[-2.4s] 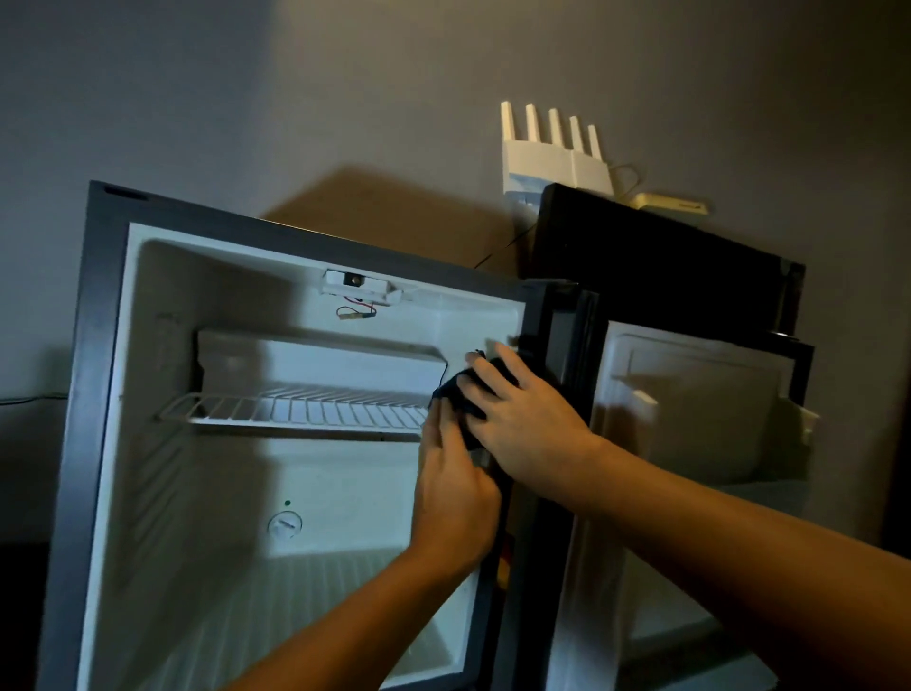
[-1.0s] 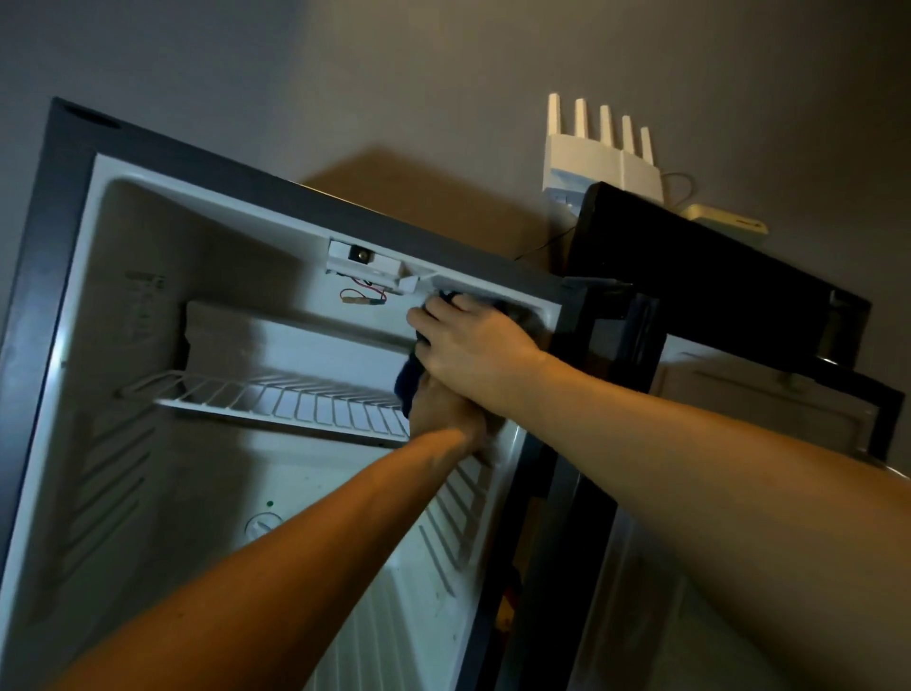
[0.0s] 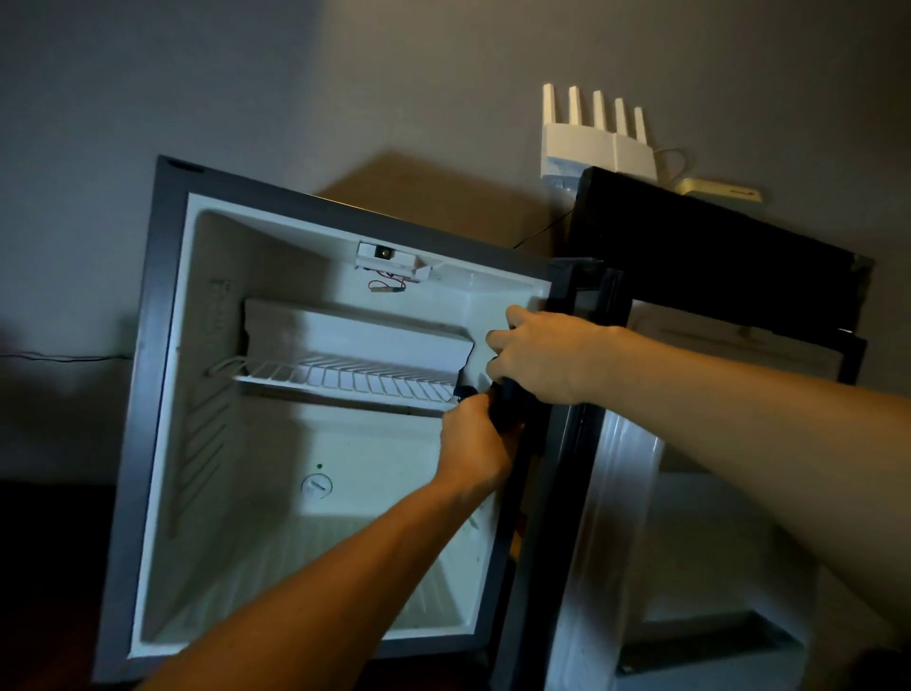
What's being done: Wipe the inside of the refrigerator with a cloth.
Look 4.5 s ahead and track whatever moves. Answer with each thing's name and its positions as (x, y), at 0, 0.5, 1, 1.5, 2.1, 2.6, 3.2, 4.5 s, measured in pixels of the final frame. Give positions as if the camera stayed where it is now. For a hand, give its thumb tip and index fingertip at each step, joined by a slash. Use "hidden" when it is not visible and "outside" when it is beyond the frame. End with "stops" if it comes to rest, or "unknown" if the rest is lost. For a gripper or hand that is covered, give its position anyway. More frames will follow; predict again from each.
dark blue cloth: (505, 403) (492, 495) (446, 508) (424, 512) (439, 483) (446, 464) (464, 389) (454, 430)
white wire shelf: (349, 380) (349, 380) (349, 380) (349, 380) (346, 382) (344, 360) (349, 359) (346, 385)
left hand: (515, 413)/(514, 419) (493, 499)/(495, 510) (426, 482)/(440, 487) (404, 474)/(418, 474) (441, 483)/(417, 468) (452, 467)/(426, 454) (450, 393)/(462, 376) (443, 428)/(453, 410)
right hand: (517, 376)/(493, 373) (498, 462)/(475, 450) (460, 473)/(448, 449) (439, 510)/(428, 485) (473, 399)/(468, 399) (466, 369)/(473, 363) (468, 365)/(481, 368) (481, 388)/(462, 397)

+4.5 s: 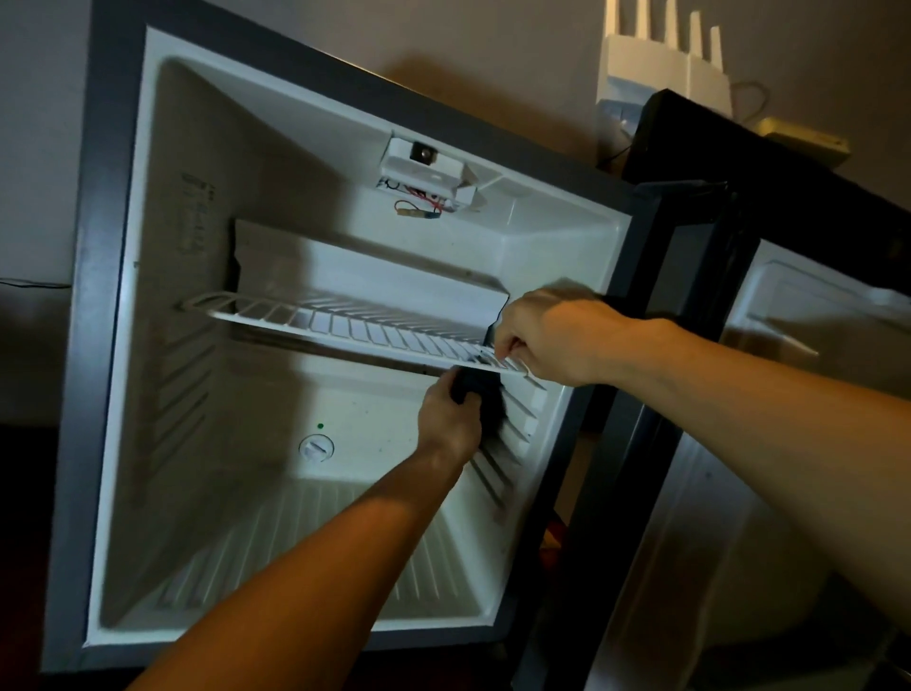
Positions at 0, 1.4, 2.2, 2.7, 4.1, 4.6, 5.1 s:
dark blue cloth: (483, 396) (434, 464) (449, 468) (507, 549) (434, 549) (417, 573) (424, 518)
left hand: (470, 392)/(483, 373) (473, 485)/(442, 458) (461, 479)/(470, 481) (488, 543)/(501, 531) (411, 517)/(413, 517) (394, 578)/(405, 582) (409, 530)/(427, 482)
right hand: (522, 348)/(498, 357) (475, 476)/(464, 475) (454, 462)/(444, 448) (479, 501)/(497, 513) (445, 530)/(428, 502) (431, 621)/(411, 542) (427, 508)/(427, 486)

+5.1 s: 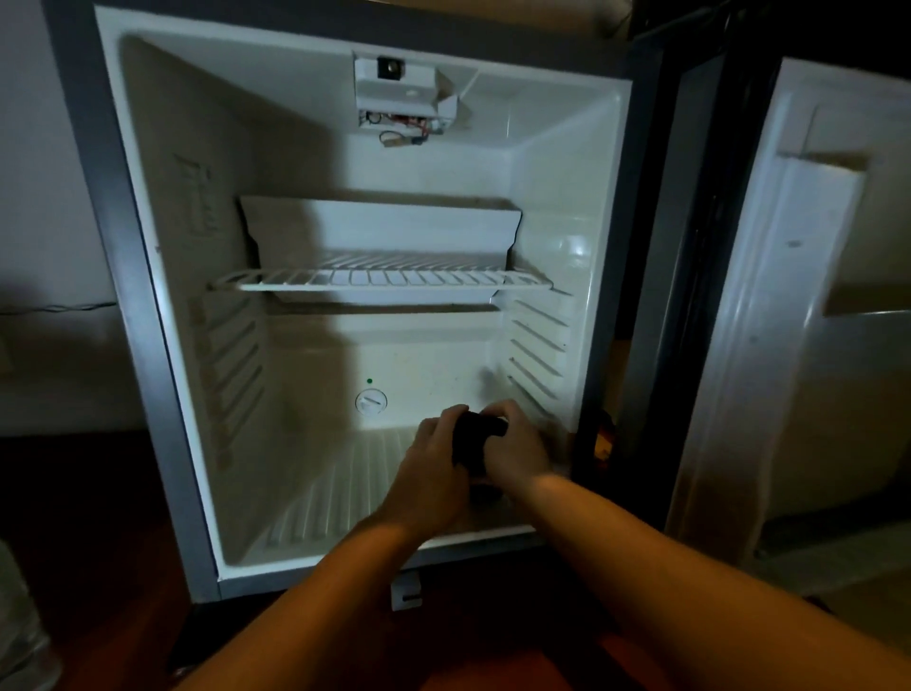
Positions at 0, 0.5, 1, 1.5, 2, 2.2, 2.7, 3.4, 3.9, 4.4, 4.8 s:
dark blue cloth: (478, 442) (476, 349) (466, 408) (430, 352) (427, 405) (419, 366) (412, 404) (333, 362) (323, 400) (457, 393) (464, 397)
left hand: (466, 455)/(474, 409) (438, 382)/(449, 342) (436, 439)/(447, 406) (423, 421)/(431, 376) (422, 442)/(421, 423) (417, 416)/(407, 372) (400, 451)/(391, 432) (364, 431)/(323, 383) (354, 450)/(353, 448) (451, 458)/(451, 428) (431, 441)/(439, 424)
right hand: (480, 433)/(476, 413) (444, 399)/(456, 344) (457, 461)/(435, 415) (434, 373)/(431, 349) (434, 431)/(417, 395) (416, 431)/(402, 378) (402, 443)/(377, 402) (352, 412)/(341, 396) unknown

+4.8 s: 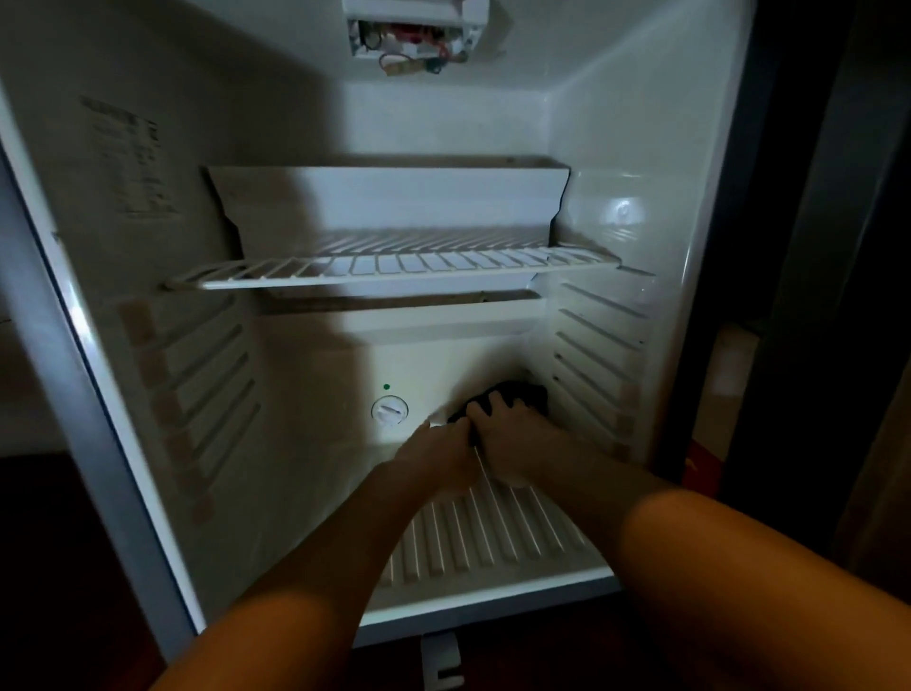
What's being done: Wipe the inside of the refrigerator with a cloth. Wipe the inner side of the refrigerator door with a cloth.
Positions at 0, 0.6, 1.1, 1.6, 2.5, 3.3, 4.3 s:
dark blue cloth: (498, 402) (486, 432) (492, 488) (521, 580) (786, 626) hidden outside
refrigerator door: (880, 442) (880, 442) (880, 442) (880, 442) (880, 442) (880, 442) outside
left hand: (462, 456)/(469, 435) (470, 443)/(486, 422) (456, 497)/(505, 478) (523, 613)/(527, 559) (793, 665)/(716, 571) unknown
right hand: (484, 453)/(468, 412) (488, 453)/(483, 408) (483, 496)/(499, 461) (530, 602)/(526, 522) (878, 670)/(823, 521) outside outside

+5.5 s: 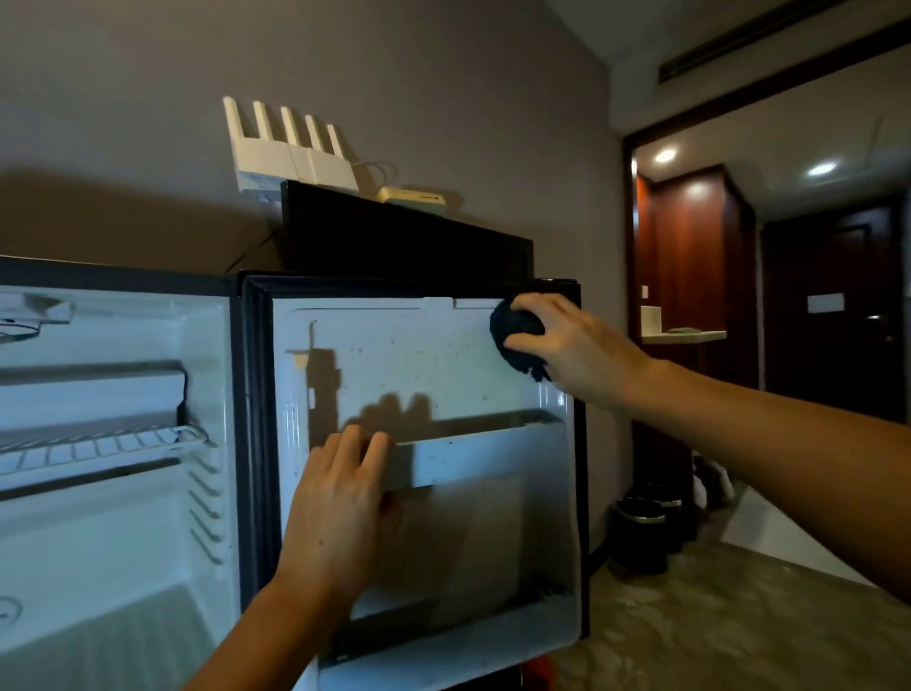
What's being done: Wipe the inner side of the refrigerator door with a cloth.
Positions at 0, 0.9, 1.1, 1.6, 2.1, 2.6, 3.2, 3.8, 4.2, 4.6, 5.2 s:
dark blue cloth: (518, 333) (508, 375) (502, 362) (510, 337) (500, 367) (495, 401) (489, 348) (482, 384) (480, 370) (477, 364) (473, 404)
left hand: (395, 509)/(389, 455) (411, 506)/(395, 453) (415, 502)/(395, 451) (412, 497)/(393, 450) stops
right hand: (542, 369)/(516, 341) (534, 407)/(510, 397) (531, 389)/(503, 375) (525, 371)/(503, 344) (523, 397)/(494, 376) (527, 427)/(490, 422) (513, 377)/(480, 355) (504, 403)/(474, 391) (499, 391)/(471, 375) (496, 387)/(468, 367) (497, 414)/(468, 409)

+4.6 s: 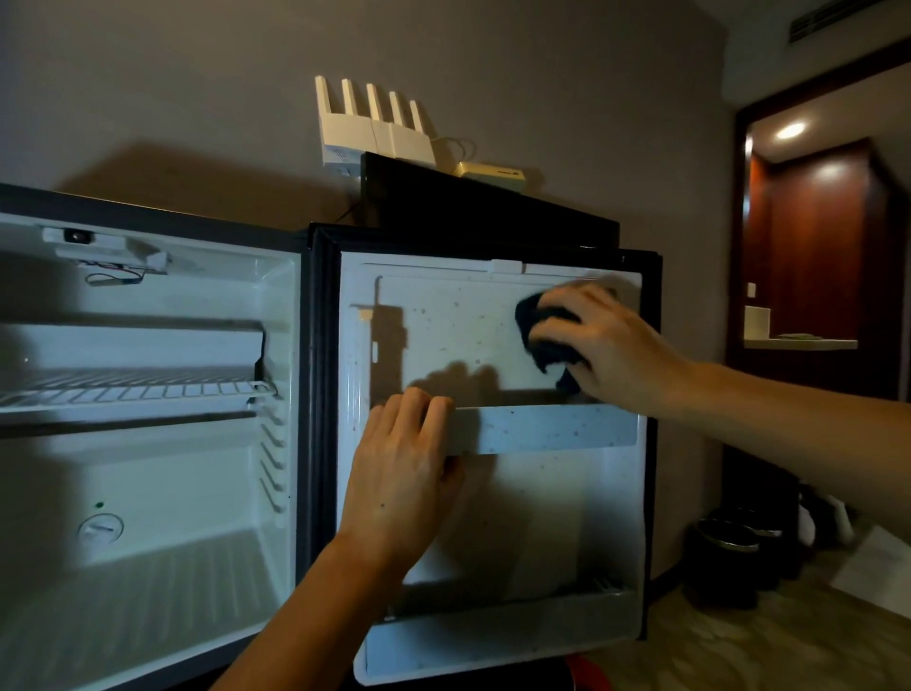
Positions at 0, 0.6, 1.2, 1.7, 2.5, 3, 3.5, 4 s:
dark blue cloth: (547, 335) (540, 378) (540, 319) (523, 357) (518, 317) (509, 329) (497, 356) (488, 347)
left hand: (465, 462)/(447, 414) (464, 467)/(448, 412) (462, 464)/(448, 411) (465, 461)/(451, 415) (461, 461)/(450, 413) (451, 473)/(446, 410) (425, 470)/(417, 407) (421, 482)/(415, 408)
right hand: (567, 362)/(537, 337) (566, 391)/(533, 383) (558, 345)/(532, 318) (550, 372)/(518, 362) (539, 341)/(513, 316) (532, 348)/(501, 314) (528, 367)/(491, 355) (515, 358)/(479, 340)

